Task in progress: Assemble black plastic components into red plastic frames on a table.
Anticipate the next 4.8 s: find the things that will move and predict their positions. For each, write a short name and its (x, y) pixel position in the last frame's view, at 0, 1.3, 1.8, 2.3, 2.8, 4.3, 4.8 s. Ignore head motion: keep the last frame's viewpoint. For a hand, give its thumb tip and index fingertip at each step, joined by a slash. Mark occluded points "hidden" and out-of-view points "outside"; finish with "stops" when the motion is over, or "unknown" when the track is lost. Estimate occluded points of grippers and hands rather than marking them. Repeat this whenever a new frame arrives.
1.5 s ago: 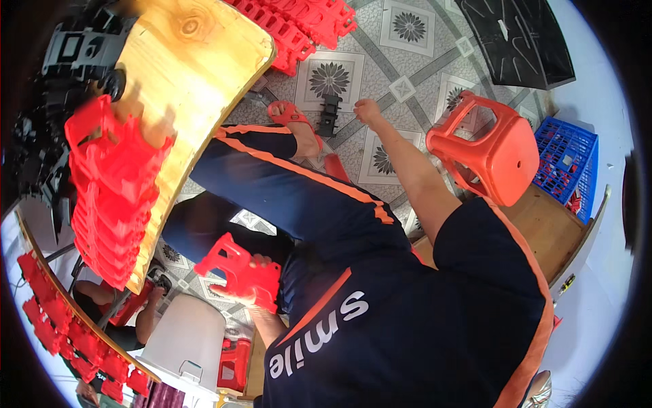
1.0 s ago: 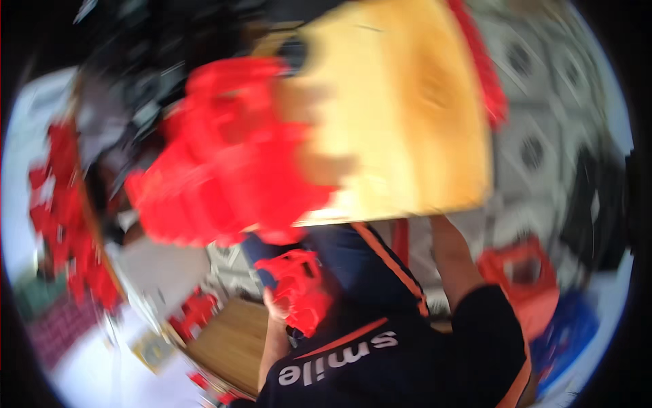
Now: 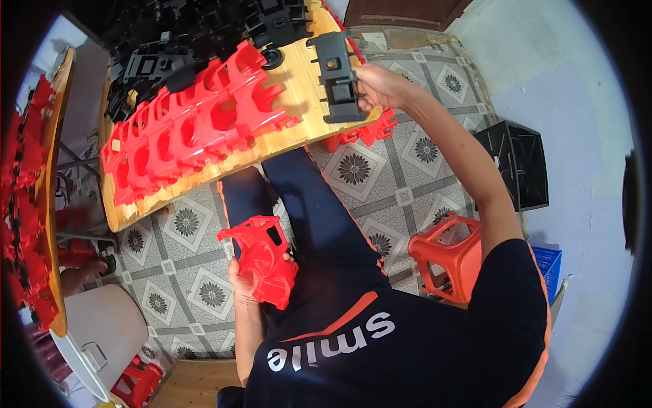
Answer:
red plastic frame: (261, 260) (224, 224) (230, 211) (161, 233) (106, 371) hidden hidden
black plastic base: (337, 78) (226, 205) (230, 206) (159, 231) (109, 375) hidden hidden
red plastic frame: (257, 94) (257, 94) (257, 94) (257, 94) (257, 94) (241, 115) (197, 229)
left hand: (230, 259)/(268, 234) (206, 236)/(191, 190) (224, 220)/(193, 176) (141, 255)/(127, 220) (118, 366)/(114, 367) (264, 179)/(172, 126) (180, 261)/(166, 213)
right hand: (341, 66)/(337, 87) (259, 230)/(262, 212) (225, 179)/(235, 144) (223, 267)/(185, 184) (155, 360)/(108, 306) (292, 180)/(295, 164) (182, 60)/(177, 61)

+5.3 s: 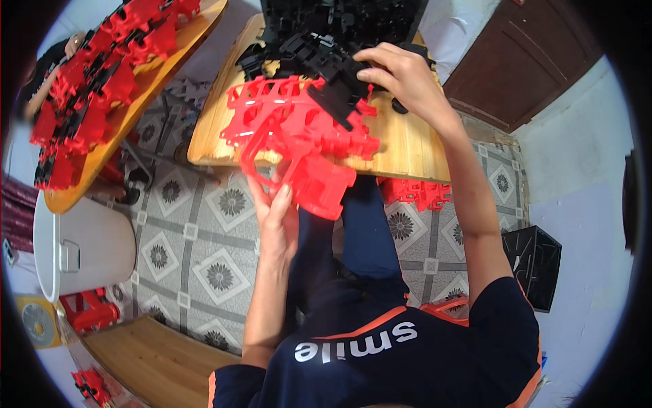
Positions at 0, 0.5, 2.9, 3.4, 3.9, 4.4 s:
red plastic frame: (301, 168) (296, 186) hidden hidden hidden hidden
black plastic base: (338, 87) (297, 157) hidden hidden hidden hidden
red plastic frame: (357, 128) (357, 128) (357, 128) (362, 119) (396, 112) (344, 157)
left hand: (290, 187)/(256, 158) (298, 188)/(254, 156) (75, 344)/(73, 344) (347, 147)/(348, 124) (359, 149)/(344, 108) (308, 149)/(323, 127)
right hand: (361, 74)/(363, 58) (321, 179)/(345, 170) (327, 187)/(332, 170) (368, 142)/(367, 133) (410, 160)/(414, 148) (408, 82)/(410, 74)

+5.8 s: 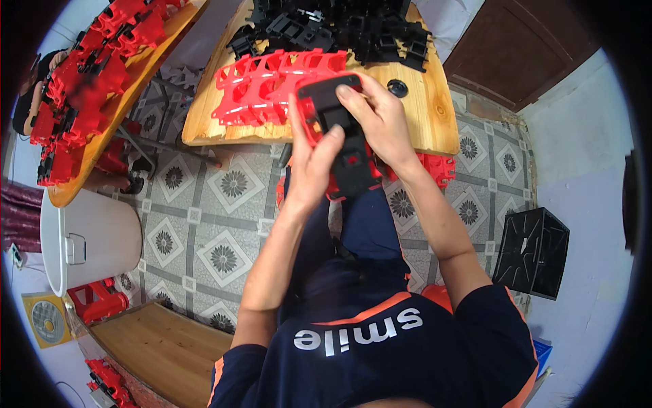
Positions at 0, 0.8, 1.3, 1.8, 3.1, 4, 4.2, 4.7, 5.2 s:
red plastic frame: (334, 138) (122, 227) (135, 406) hidden hidden hidden hidden hidden hidden
black plastic base: (341, 133) (146, 183) outside hidden hidden hidden hidden hidden hidden
red plastic frame: (328, 66) (328, 66) (328, 66) (328, 66) (301, 87) (273, 121) (283, 132) (277, 137) (238, 151)
black plastic base: hidden hidden hidden hidden hidden (289, 55) (293, 111) (288, 133) (234, 149)
left hand: (338, 131)/(298, 96) (184, 248)/(104, 243) outside/(127, 407) (126, 231)/(107, 229) (328, 110)/(272, 73) (255, 143)/(248, 106) (271, 143)/(269, 108) (281, 162)/(262, 105) (235, 157)/(193, 133)
right hand: (339, 91)/(335, 77) (223, 185)/(200, 139) (270, 216)/(263, 187) (338, 130)/(346, 120) (338, 165)/(333, 140) (317, 75)/(314, 56) (319, 137)/(317, 116) (311, 174)/(310, 148) (265, 130)/(257, 79)

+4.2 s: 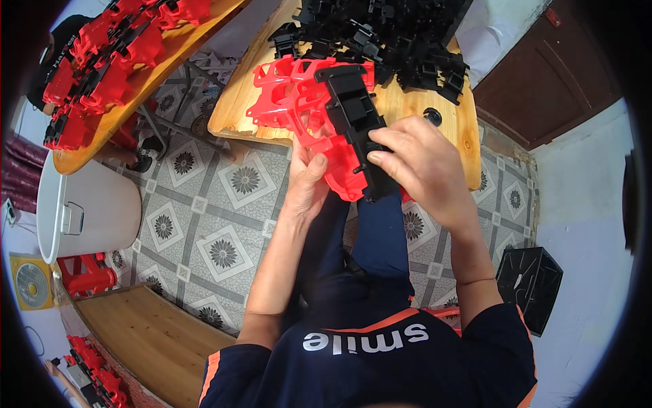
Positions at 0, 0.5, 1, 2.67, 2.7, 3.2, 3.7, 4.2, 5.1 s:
red plastic frame: (331, 143) (329, 149) (281, 157) hidden hidden hidden hidden hidden hidden
black plastic base: (357, 128) (345, 148) (285, 152) hidden hidden hidden hidden hidden hidden
red plastic frame: (351, 71) (351, 71) hidden (368, 104) (375, 108) (336, 179) (319, 188) (320, 187) (325, 181)
black plastic base: hidden hidden hidden hidden hidden (361, 92) (383, 114) (396, 123) (348, 173)
left hand: (326, 154)/(318, 115) (339, 177)/(315, 111) (291, 161)/(238, 124) (325, 122)/(326, 87) (327, 121)/(328, 81) (330, 185)/(288, 154) (305, 190)/(282, 165) (310, 194)/(281, 162) (331, 193)/(286, 154)
right hand: (377, 159)/(379, 138) (361, 192)/(367, 167) (329, 141)/(318, 84) (374, 144)/(377, 135) (382, 156)/(386, 145) (369, 76)/(379, 66) (397, 134)/(403, 125) (392, 107)/(382, 101) (360, 197)/(376, 186)

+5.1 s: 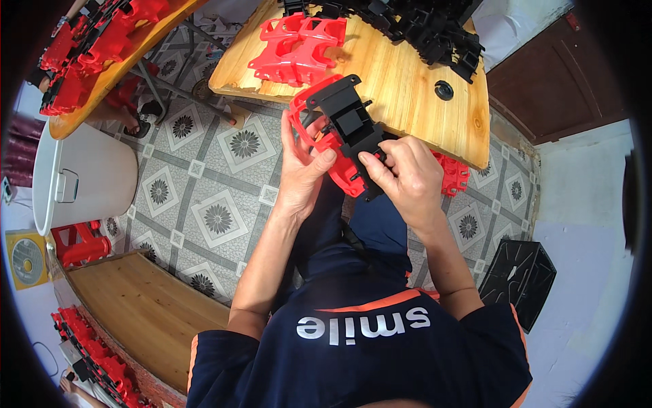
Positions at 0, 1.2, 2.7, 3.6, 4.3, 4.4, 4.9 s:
red plastic frame: (328, 138) (161, 198) hidden hidden hidden hidden hidden
black plastic base: (354, 131) (168, 184) hidden hidden hidden hidden hidden
red plastic frame: (314, 49) (314, 49) (366, 61) (320, 145) (324, 141) (323, 143) (323, 147)
black plastic base: hidden hidden hidden (391, 72) (372, 108) (354, 130) (340, 141)
left hand: (334, 151)/(288, 111) (209, 203)/(118, 198) (299, 70)/(297, 42) (297, 142)/(294, 122) (300, 136)/(301, 113) (306, 135)/(306, 112) (327, 149)/(301, 109)
right hand: (365, 157)/(383, 147) (240, 206)/(219, 143) (375, 107)/(378, 93) (407, 91)/(408, 83) (382, 134)/(383, 112) (364, 169)/(363, 141) (342, 183)/(343, 153)

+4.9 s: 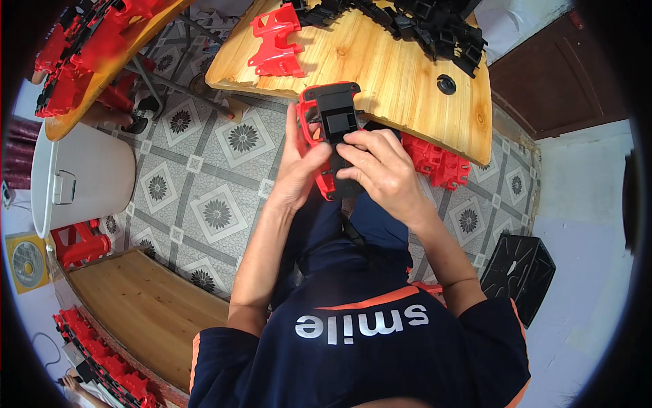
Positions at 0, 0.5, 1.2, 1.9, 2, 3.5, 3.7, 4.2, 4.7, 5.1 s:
red plastic frame: (324, 141) (292, 128) outside hidden hidden hidden hidden hidden hidden hidden
black plastic base: (341, 135) (295, 123) outside hidden hidden hidden hidden hidden hidden hidden
red plastic frame: (276, 41) (276, 41) (276, 41) (276, 41) (266, 44) (311, 126) (313, 128) (310, 124) (278, 119) (291, 125)
black plastic base: hidden hidden hidden hidden hidden (338, 114) (330, 118) (315, 120) (280, 117) (290, 123)
left hand: (328, 144)/(301, 102) (290, 121)/(261, 93) outside (203, 108)/(186, 80) (229, 58)/(211, 54) (299, 115)/(289, 93) (306, 121)/(290, 93) (298, 116)/(277, 84) (266, 114)/(235, 94) (291, 118)/(251, 79)
right hand: (343, 178)/(345, 148) (322, 107)/(318, 75) (290, 136)/(277, 124) (292, 56)/(307, 35) (267, 75)/(268, 59) (350, 148)/(352, 125) (343, 149)/(343, 127) (324, 129)/(333, 69) (307, 161)/(291, 112) (320, 101)/(323, 51)

